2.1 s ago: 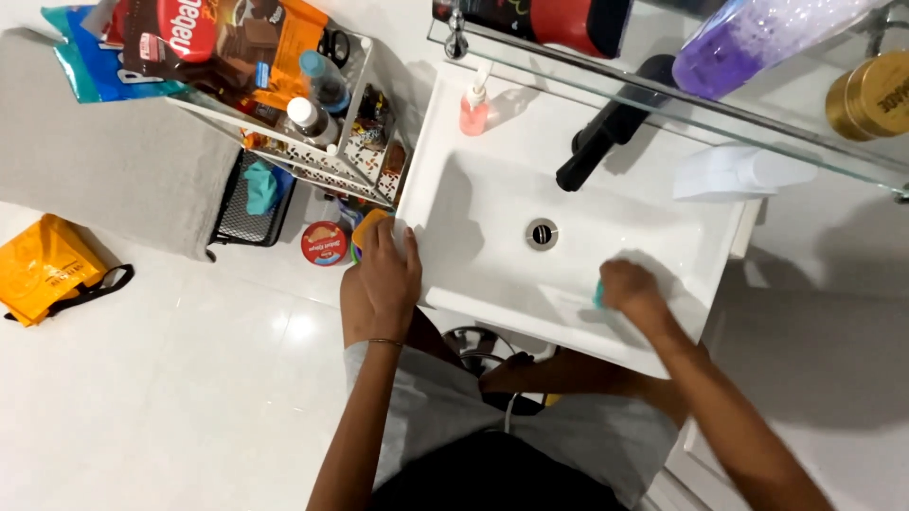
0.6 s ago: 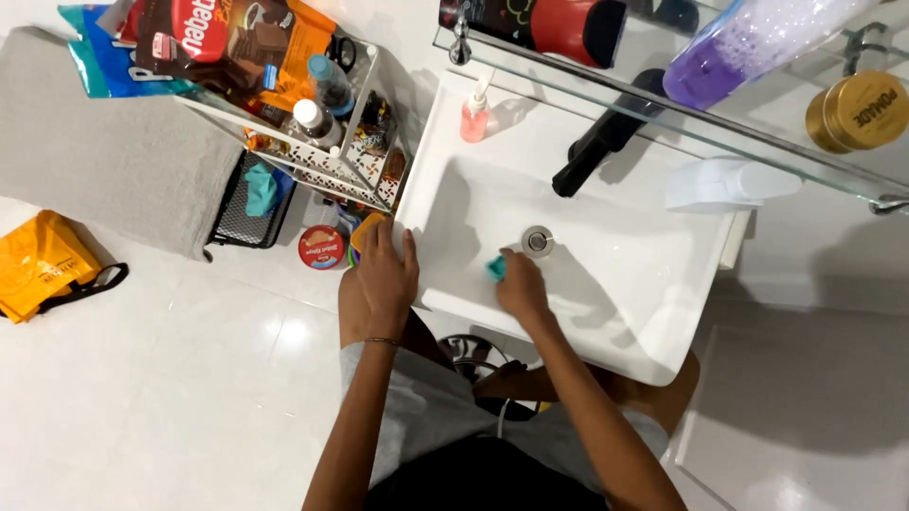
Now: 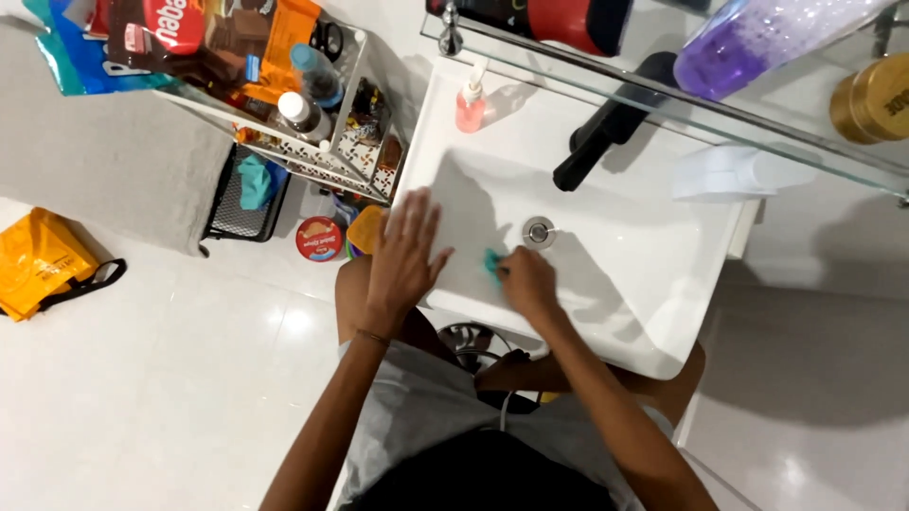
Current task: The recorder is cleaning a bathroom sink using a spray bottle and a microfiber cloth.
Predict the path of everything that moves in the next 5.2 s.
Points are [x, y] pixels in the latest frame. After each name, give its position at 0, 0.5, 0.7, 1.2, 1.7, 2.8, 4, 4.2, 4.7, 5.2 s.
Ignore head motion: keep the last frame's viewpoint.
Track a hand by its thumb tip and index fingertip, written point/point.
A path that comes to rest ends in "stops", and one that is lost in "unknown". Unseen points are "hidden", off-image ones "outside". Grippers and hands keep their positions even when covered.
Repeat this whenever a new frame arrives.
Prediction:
teal microfiber cloth: [493, 263] [547, 289] [545, 289] [551, 292] [570, 300] [576, 302] [678, 276] [633, 267] [500, 285] [453, 263]
purple spray bottle with white trigger: [760, 35] [760, 35] [760, 35] [760, 35] [710, 6] [426, 314] [491, 367] [468, 350] [395, 416] [443, 417]
left hand: [448, 243]/[429, 201] [525, 295]/[528, 275] [531, 290]/[529, 284] unknown
right hand: [499, 270]/[500, 267] [548, 294]/[552, 288] [542, 292]/[539, 281] [563, 301]/[564, 296] [579, 312]/[580, 306] [588, 315]/[584, 307] [687, 294]/[688, 281] [641, 279]/[640, 262] [522, 288]/[512, 279] [470, 266]/[467, 263]

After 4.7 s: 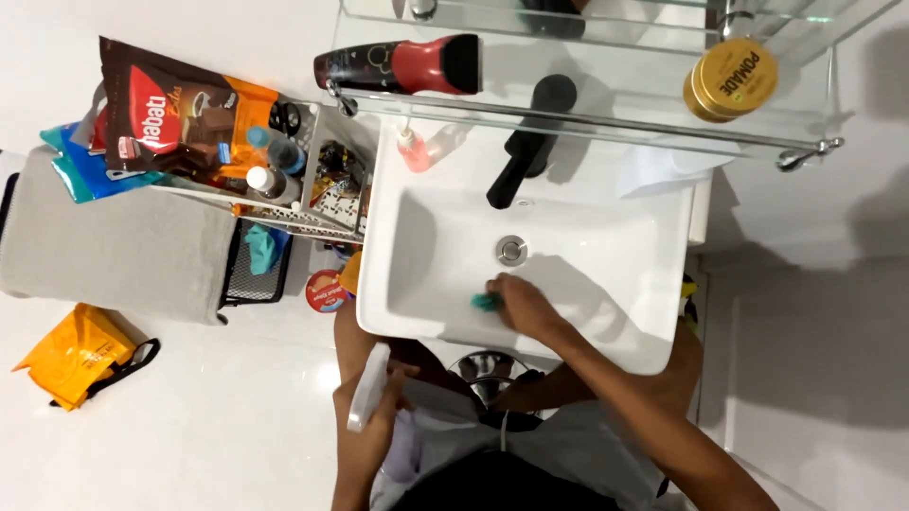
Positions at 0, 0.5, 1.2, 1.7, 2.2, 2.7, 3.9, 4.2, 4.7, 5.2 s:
teal microfiber cloth: [486, 301] [439, 287] [423, 299] [420, 245] [557, 241] [580, 234] [421, 260] [494, 277] [461, 286] [394, 285]
purple spray bottle with white trigger: [395, 437] [442, 433] [443, 440] [437, 442] [445, 438] [439, 438] stops
left hand: [398, 369]/[410, 374] [437, 392]/[451, 379] [440, 407]/[457, 392] [440, 407]/[455, 395] [451, 411]/[466, 391] [446, 401]/[461, 388] [436, 399]/[450, 386] [437, 397]/[450, 384] [439, 397]/[454, 385] [443, 402]/[457, 385]
right hand: [507, 301]/[496, 293] [455, 288]/[452, 285] [428, 303]/[429, 295] [429, 250]/[426, 241] [576, 248]/[572, 240] [568, 239]/[575, 235] [425, 264]/[422, 253] [492, 296]/[480, 297] [473, 298]/[463, 296] [408, 290]/[416, 295]

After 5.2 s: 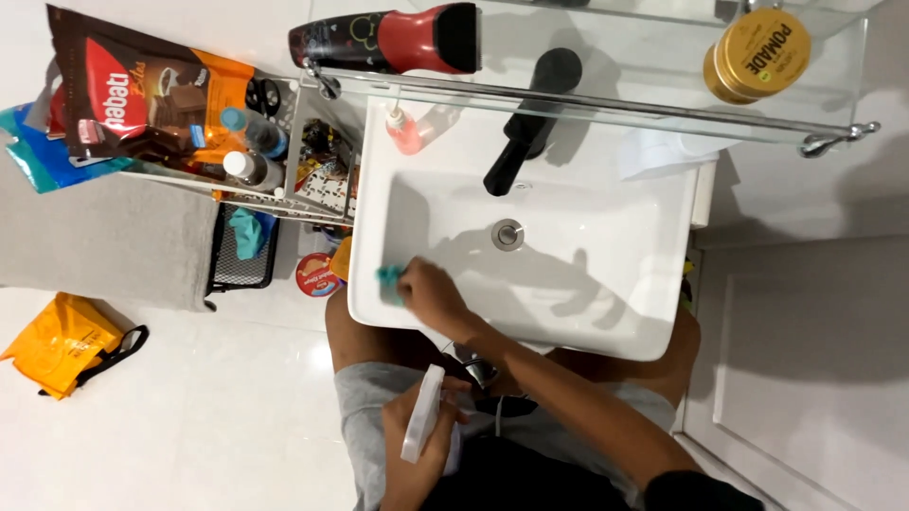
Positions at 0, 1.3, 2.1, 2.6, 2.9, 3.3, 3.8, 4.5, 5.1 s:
teal microfiber cloth: [389, 280] [574, 232] [548, 300] [533, 280] [574, 291] [537, 290] [492, 288] [569, 306] [695, 290]
purple spray bottle with white trigger: [439, 437] [451, 447] [448, 440] [450, 441] [453, 424] [483, 346] [439, 351] [479, 409] [391, 445]
left hand: [450, 407]/[464, 388] [460, 418]/[475, 399] [459, 408]/[474, 394] [463, 405]/[477, 398] [471, 395]/[480, 381] [517, 302]/[518, 291] [452, 291]/[459, 292] [498, 337]/[502, 359] [409, 364]/[416, 385]
right hand: [404, 284]/[412, 288] [565, 269]/[571, 233] [577, 314]/[553, 299] [542, 294]/[531, 288] [575, 308]/[569, 295] [482, 310]/[469, 280] [506, 299]/[493, 290] [578, 320]/[573, 314] [699, 293]/[693, 277]

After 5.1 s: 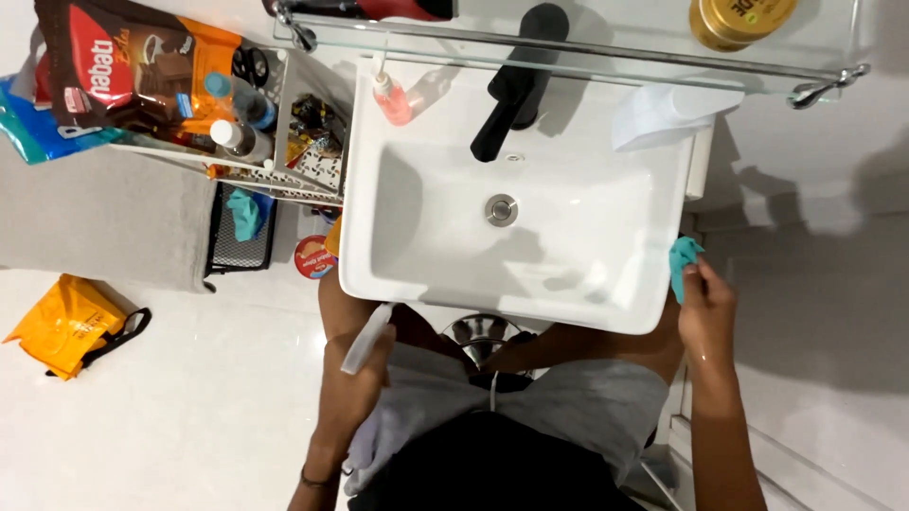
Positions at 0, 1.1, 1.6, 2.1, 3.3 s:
teal microfiber cloth: [683, 264] [670, 275] [478, 293] [526, 292] [417, 236]
purple spray bottle with white trigger: [369, 409] [477, 397] [338, 402] [368, 387] [411, 399]
left hand: [390, 330]/[397, 352] [525, 335]/[518, 349] [328, 342]/[344, 345] [353, 330]/[373, 339] [423, 351]/[433, 368]
right hand: [687, 266]/[682, 251] [672, 277]/[667, 262] [493, 318]/[480, 285] [533, 320]/[529, 298] [426, 245]/[414, 217]

